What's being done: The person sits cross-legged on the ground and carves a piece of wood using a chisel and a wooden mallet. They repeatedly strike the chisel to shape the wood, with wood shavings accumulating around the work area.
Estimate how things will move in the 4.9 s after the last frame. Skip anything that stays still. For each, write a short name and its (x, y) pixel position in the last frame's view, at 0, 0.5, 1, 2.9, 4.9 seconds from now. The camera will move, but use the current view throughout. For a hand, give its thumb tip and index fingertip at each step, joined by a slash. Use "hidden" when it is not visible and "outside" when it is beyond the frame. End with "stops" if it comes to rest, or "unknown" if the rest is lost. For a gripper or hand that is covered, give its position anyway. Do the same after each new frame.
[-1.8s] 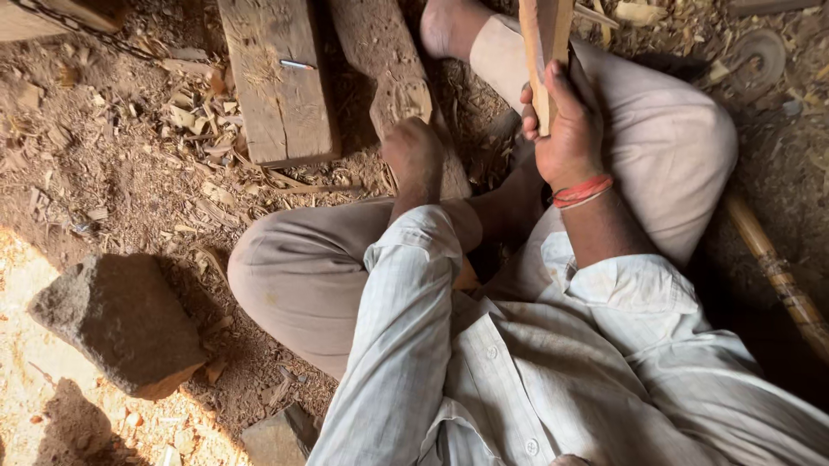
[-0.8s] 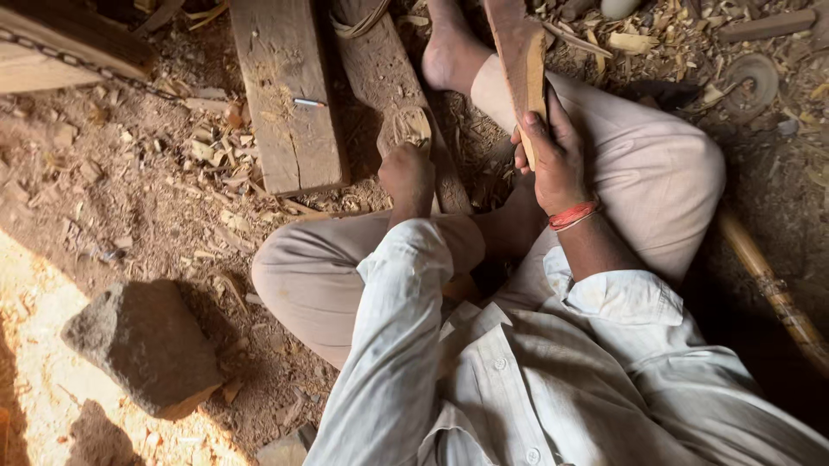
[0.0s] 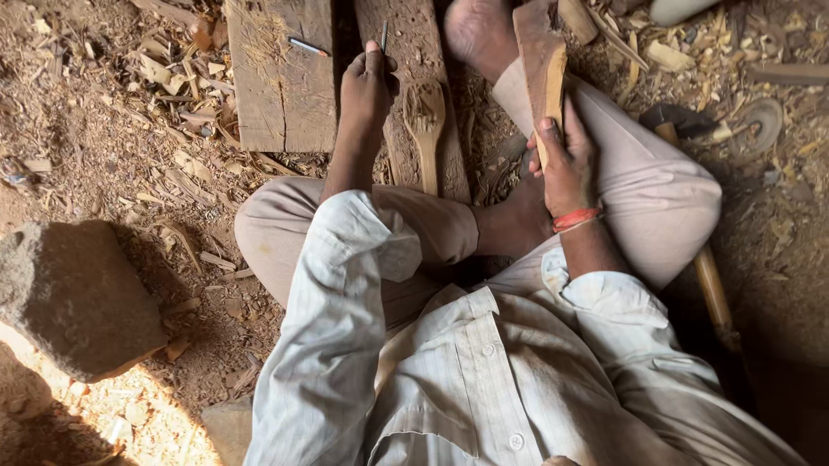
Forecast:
wooden mallet: (543, 67) (534, 69) (544, 69) (513, 26) (482, 46)
metal chisel: (383, 39) (438, 42) (438, 54) (441, 34) (417, 63)
left hand: (375, 45)/(393, 67) (449, 42)/(445, 42) (436, 35)/(442, 36) (441, 51)/(442, 44) (417, 88)/(409, 67)
right hand: (545, 117)/(554, 86) (536, 117)/(550, 85) (542, 116)/(564, 76) (523, 39)/outside (483, 67)/(499, 35)

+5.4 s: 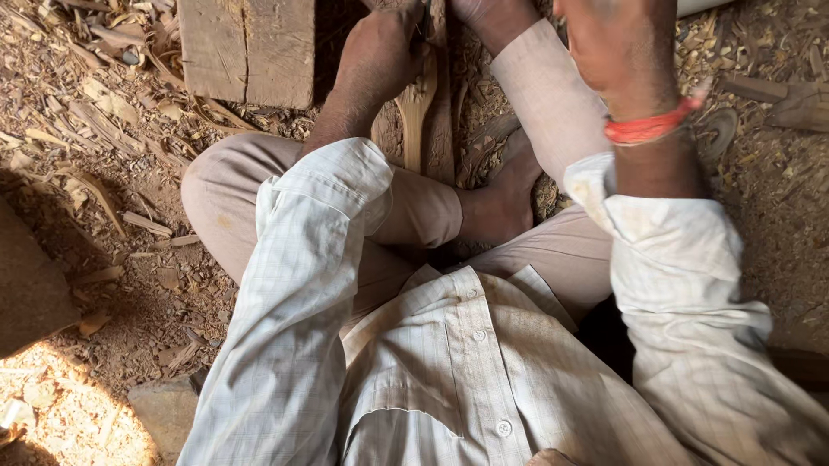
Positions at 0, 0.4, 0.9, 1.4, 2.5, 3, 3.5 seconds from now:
wooden mallet: (504, 5) (498, 8) (490, 12) (557, 25) outside outside outside
metal chisel: (425, 18) (425, 17) (432, 35) (402, 7) hidden (408, 14) (416, 14)
left hand: (422, 49)/(416, 17) (424, 52)/(415, 23) (427, 62)/(429, 34) (410, 23)/outside (419, 38)/(408, 11) (410, 40)/(405, 9) (412, 45)/(404, 11)

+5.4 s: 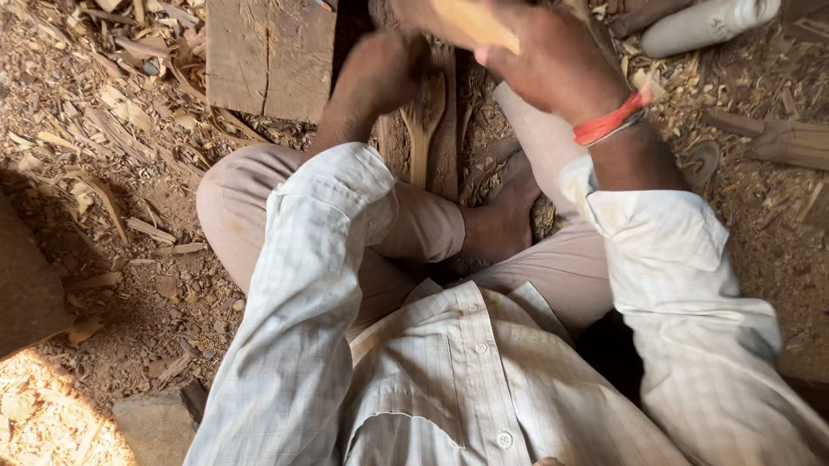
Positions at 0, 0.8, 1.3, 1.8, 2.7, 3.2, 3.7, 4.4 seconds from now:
wooden mallet: (460, 18) hidden hidden hidden (461, 37) (477, 35) (519, 53) (583, 79)
metal chisel: hidden hidden hidden (409, 32) (403, 50) (400, 49) (403, 62) (396, 44)
left hand: (416, 60)/(415, 34) (416, 37)/(410, 15) (411, 39)/(407, 11) (408, 49)/(400, 17) (402, 63)/(397, 33) (404, 54)/(391, 31) (417, 69)/(389, 33) (392, 48)/(384, 39)
right hand: (487, 32)/outside (554, 4)/(557, 14) (504, 28)/(527, 19) unknown

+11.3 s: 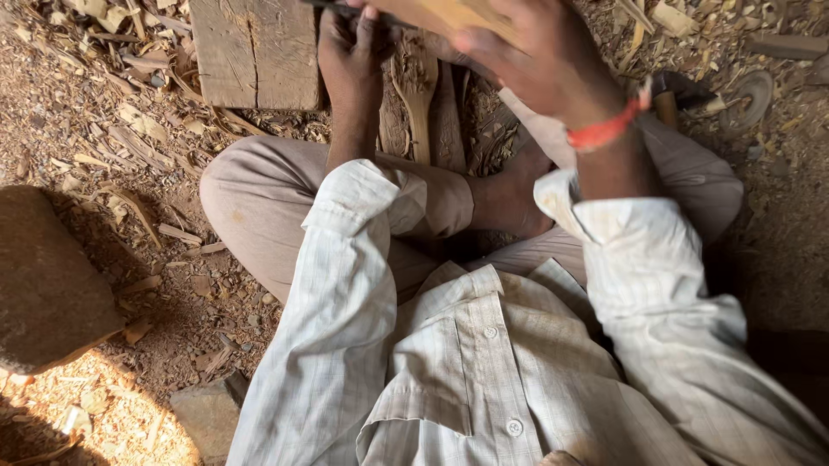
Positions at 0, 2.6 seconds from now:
metal chisel: (347, 12) (366, 10)
right hand: (467, 38)/(466, 0) outside

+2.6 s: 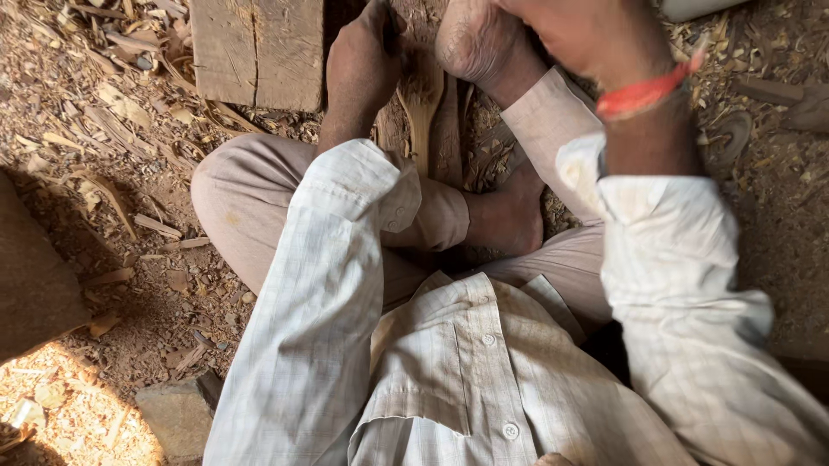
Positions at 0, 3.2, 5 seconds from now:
metal chisel: (392, 26) (410, 10) hidden
left hand: (396, 32)/(389, 16) (403, 27)/outside (412, 21)/(412, 3)

